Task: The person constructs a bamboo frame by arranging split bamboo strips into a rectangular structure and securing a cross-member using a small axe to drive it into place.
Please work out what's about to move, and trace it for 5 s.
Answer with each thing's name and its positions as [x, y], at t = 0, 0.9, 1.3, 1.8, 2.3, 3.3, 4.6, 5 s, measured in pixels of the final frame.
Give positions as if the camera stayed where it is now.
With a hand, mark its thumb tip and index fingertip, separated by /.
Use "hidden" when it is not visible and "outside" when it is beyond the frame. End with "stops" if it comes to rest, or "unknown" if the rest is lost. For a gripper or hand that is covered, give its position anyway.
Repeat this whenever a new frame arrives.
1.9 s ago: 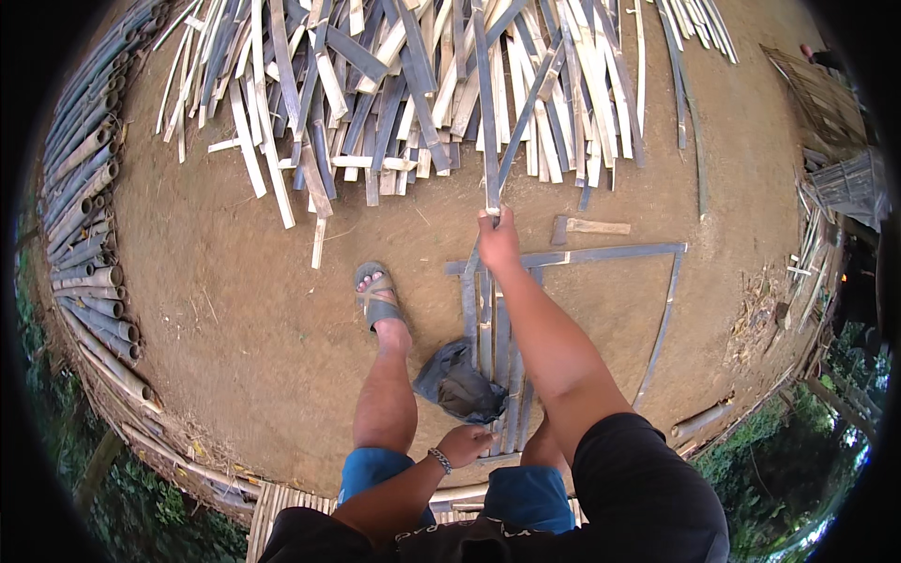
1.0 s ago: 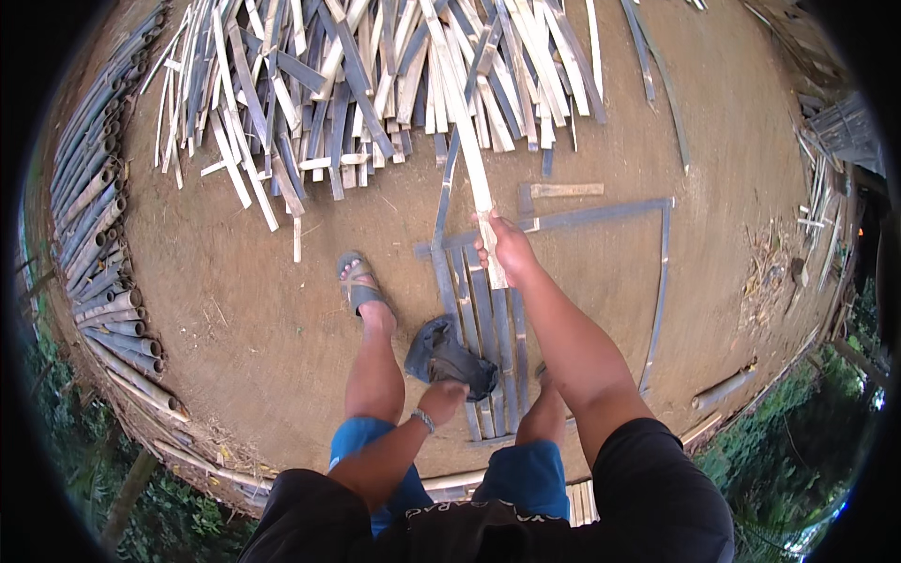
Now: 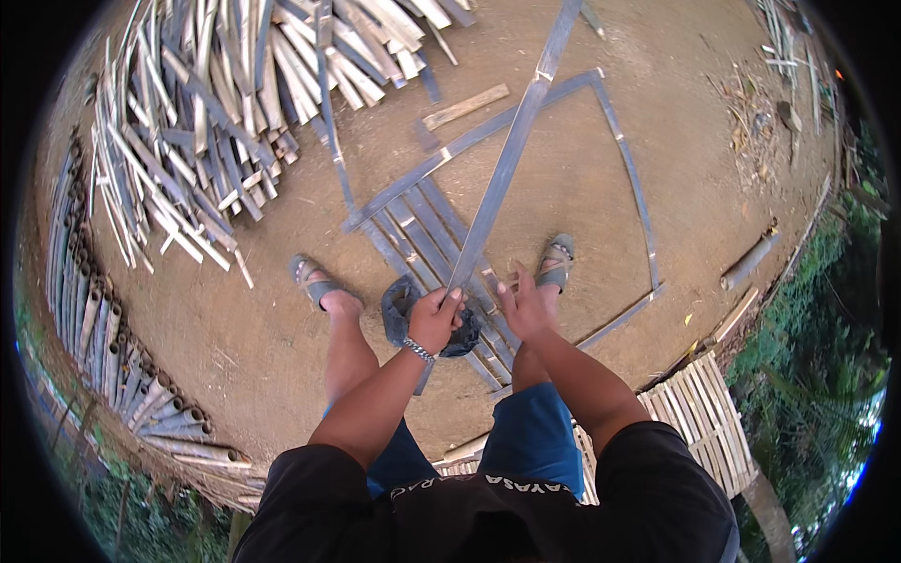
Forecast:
long split bamboo strip: [504, 172] [631, 137] [665, 189] [515, 169] [506, 240] [487, 246] [480, 240] [478, 236]
left hand: [458, 290]/[464, 302] [527, 273]/[516, 256] [404, 326]/[398, 328] [375, 273]/[375, 272] [449, 247]/[444, 245] [472, 214]/[464, 229] [421, 176]/[413, 162] [421, 178]/[413, 165]
right hand: [499, 288]/[516, 262] [606, 145]/[635, 112] [636, 194]/[659, 182] [501, 184]/[519, 166] [501, 256]/[512, 244] [508, 293]/[519, 285] [478, 242]/[479, 213] [478, 241]/[476, 212]

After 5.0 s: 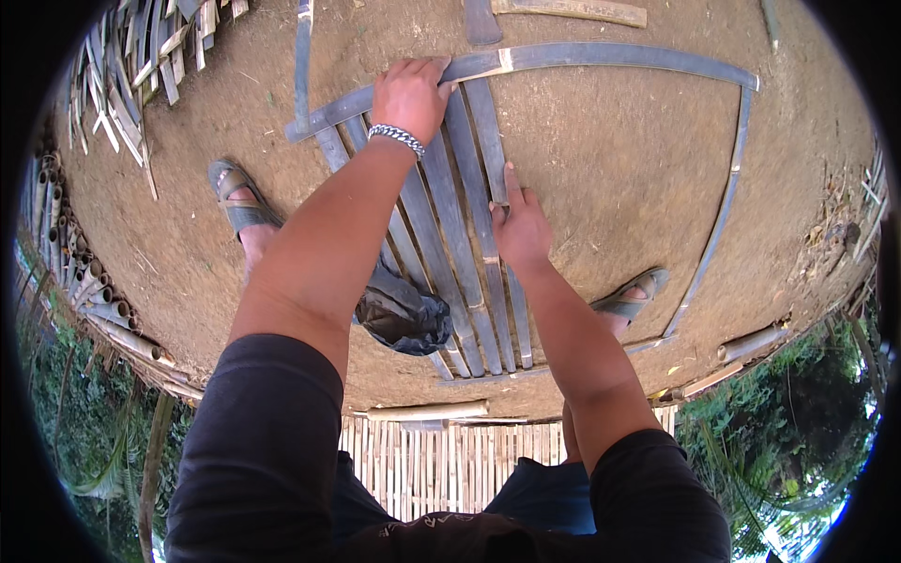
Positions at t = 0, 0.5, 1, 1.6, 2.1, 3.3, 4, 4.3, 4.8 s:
left hand: [448, 83]/[443, 58] [457, 76]/[437, 56] [459, 80]/[421, 63] [462, 89]/[429, 68] [410, 99]/[416, 75] [456, 95]/[442, 73] [475, 159]/[455, 148] [502, 129]/[472, 119] [505, 104]/[474, 99]
right hand: [496, 208]/[511, 165] [497, 206]/[511, 163] [511, 150]/[553, 111] [532, 12]/outside [531, 12]/outside [533, 18]/outside [515, 25]/[538, 2] [524, 16]/outside outside

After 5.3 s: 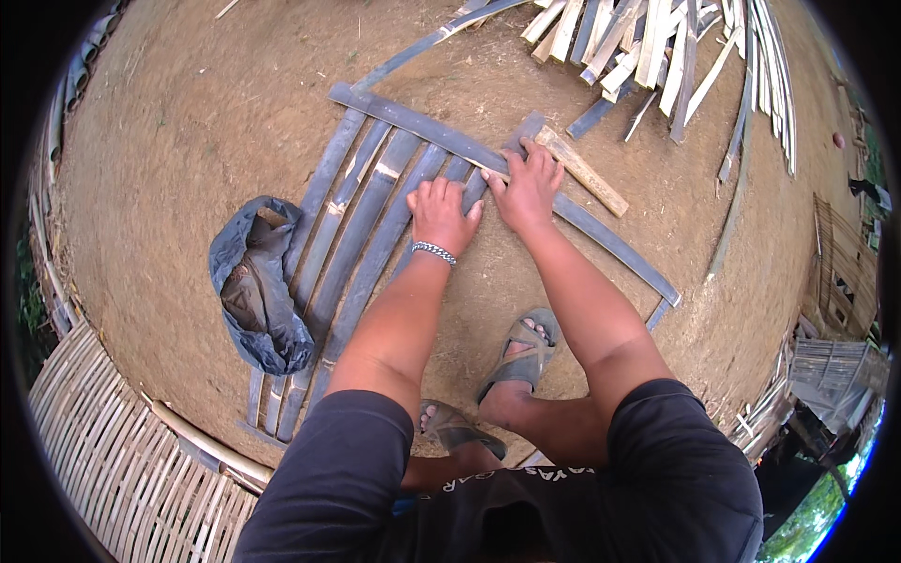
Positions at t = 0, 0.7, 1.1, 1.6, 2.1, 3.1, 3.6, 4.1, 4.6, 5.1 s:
small axe with wooden handle: [570, 162] [570, 162] [570, 162] [570, 162] [565, 156] [558, 147] [583, 114] [525, 192] [517, 203] [520, 204]
left hand: [478, 208]/[462, 190] [477, 202]/[462, 186] [465, 199]/[457, 188] [476, 200]/[467, 191] [470, 205]/[461, 195] [482, 166]/[476, 160] [491, 165]/[488, 162] stops
right hand: [488, 176]/[506, 155] [658, 281]/[671, 240] [712, 475]/[720, 464] [690, 367]/[690, 353] [592, 176]/[594, 151] [579, 183]/[584, 157] [562, 155]/[575, 136] [518, 234]/[532, 213] [516, 242]/[530, 219] [517, 244]/[531, 220]

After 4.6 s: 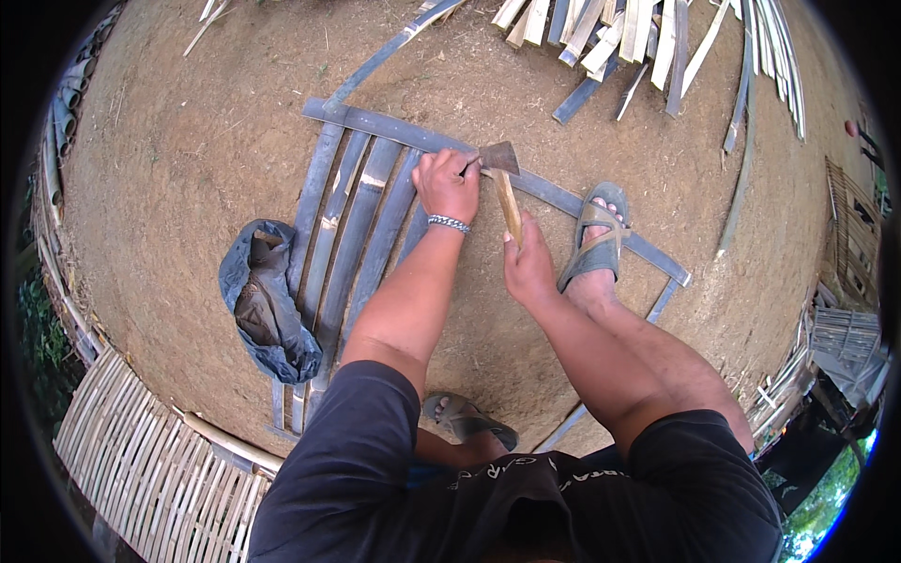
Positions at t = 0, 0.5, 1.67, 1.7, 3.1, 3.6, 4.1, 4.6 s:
small axe with wooden handle: [507, 197] [511, 197] [516, 191] [521, 188] [548, 172] [543, 176] [515, 188] [499, 196]
right hand: [510, 236]/[523, 210] [512, 238]/[525, 210] [517, 232]/[529, 202] [517, 231]/[530, 201] [518, 217]/[542, 183] [524, 220]/[545, 183] [519, 229]/[538, 195] [505, 237]/[518, 209]

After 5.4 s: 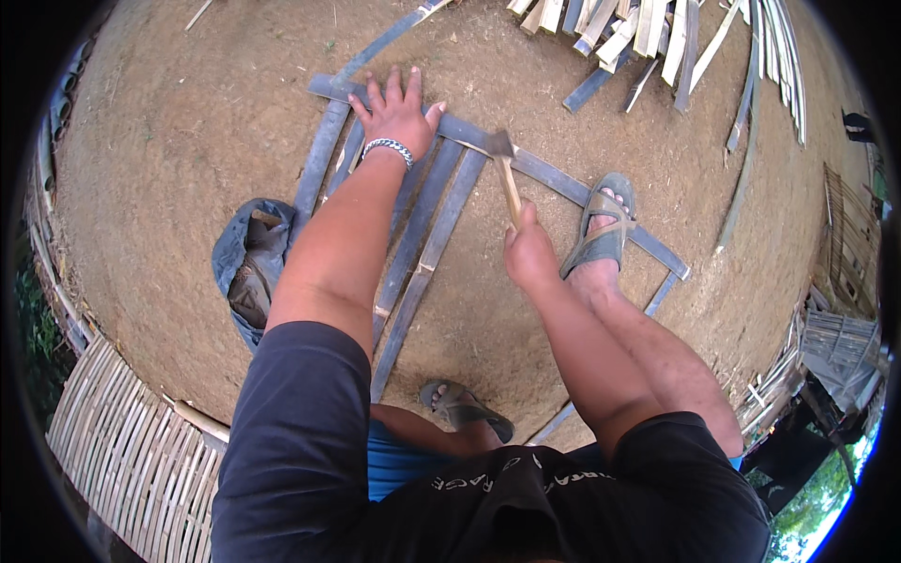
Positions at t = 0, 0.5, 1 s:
small axe with wooden handle: [508, 182] [517, 175] [528, 198]
right hand: [517, 216]/[532, 188] [520, 222]/[533, 198] [514, 239]/[526, 224]

